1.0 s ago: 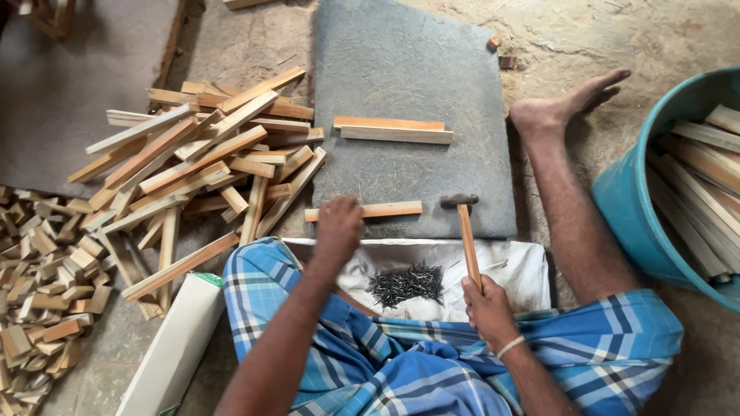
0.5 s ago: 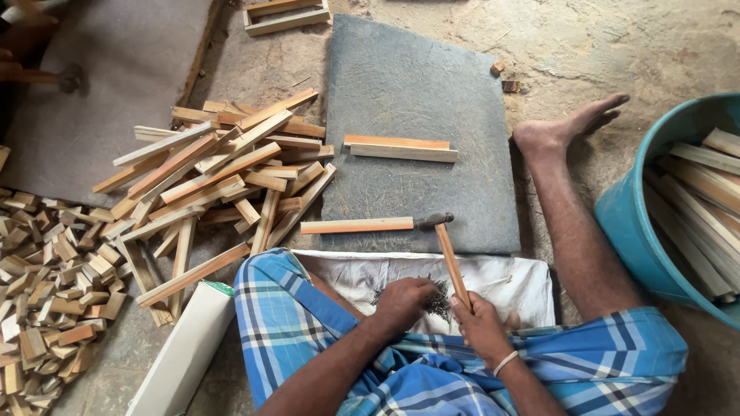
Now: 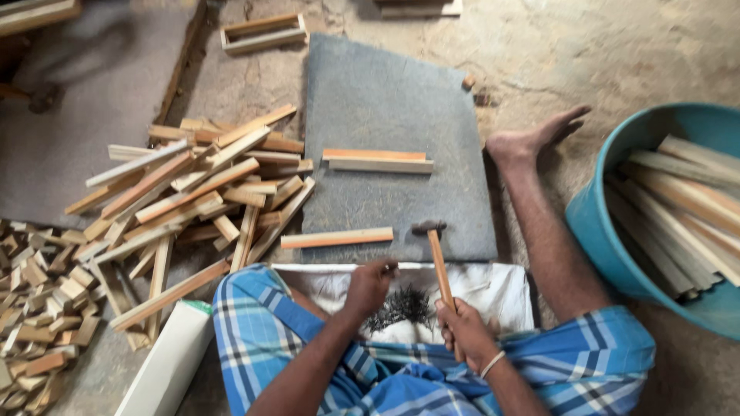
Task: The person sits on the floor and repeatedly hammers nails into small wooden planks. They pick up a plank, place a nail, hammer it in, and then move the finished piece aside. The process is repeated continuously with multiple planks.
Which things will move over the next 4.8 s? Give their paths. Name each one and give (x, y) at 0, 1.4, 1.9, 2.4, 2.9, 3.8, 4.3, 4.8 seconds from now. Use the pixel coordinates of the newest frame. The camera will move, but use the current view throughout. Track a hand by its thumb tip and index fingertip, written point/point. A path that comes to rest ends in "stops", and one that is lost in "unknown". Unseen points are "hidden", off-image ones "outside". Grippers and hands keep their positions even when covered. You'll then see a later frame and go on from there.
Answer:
wooden-handled hammer: (439, 266) (427, 271) (455, 263) (426, 267) (441, 265) (441, 267) (420, 270) (421, 260)
orange and pale wooden plank: (338, 238) (338, 243) (332, 213) (334, 238) stops
small dark nail: (392, 268) (379, 233) hidden hidden hidden hidden hidden hidden
left hand: (392, 274)/(396, 266) (377, 235)/(375, 207) (313, 183)/(296, 172) (398, 300)/(398, 289) (400, 308)/(405, 304) (382, 233)/(383, 220) (381, 233)/(382, 227) (373, 233)/(372, 209)
right hand: (438, 306)/(438, 315) (440, 308)/(453, 299) (454, 304)/(455, 319) (435, 312)/(438, 322) (442, 305)/(444, 319) (439, 308)/(441, 319) (437, 309)/(450, 306) (444, 303)/(456, 298)

